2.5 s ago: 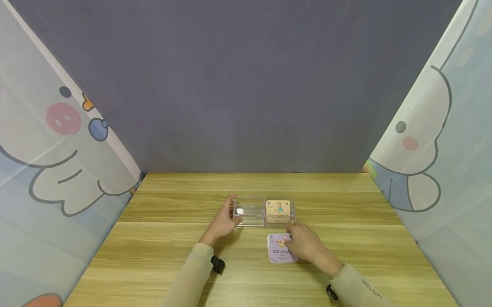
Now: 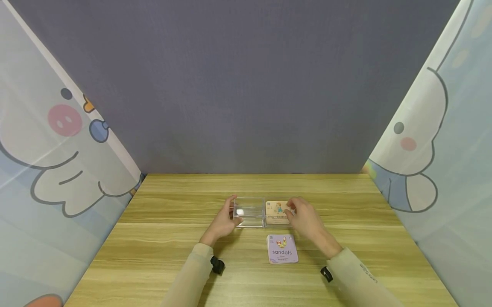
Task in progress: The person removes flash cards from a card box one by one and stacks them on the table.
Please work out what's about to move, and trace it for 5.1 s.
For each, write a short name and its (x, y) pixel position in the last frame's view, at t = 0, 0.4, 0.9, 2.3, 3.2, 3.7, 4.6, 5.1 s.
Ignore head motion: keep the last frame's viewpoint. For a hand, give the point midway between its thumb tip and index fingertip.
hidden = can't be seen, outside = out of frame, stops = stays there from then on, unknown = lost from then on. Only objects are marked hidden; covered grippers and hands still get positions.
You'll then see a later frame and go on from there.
right hand: (287, 213) (286, 209) (286, 208) (281, 211) (282, 205) (284, 202) (287, 197) (288, 198)

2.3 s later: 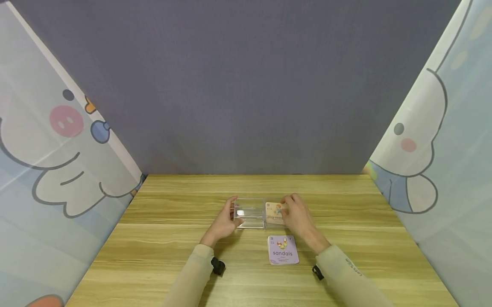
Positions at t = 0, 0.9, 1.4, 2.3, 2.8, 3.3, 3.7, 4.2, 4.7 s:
peach "play football" flash card: (278, 213) (279, 209) (279, 206) (281, 204) (283, 206) (283, 210) (283, 213) (285, 220) (286, 225)
right hand: (282, 211) (283, 206) (284, 203) (288, 198) (289, 199) (290, 203) (290, 206) (292, 213) (292, 218)

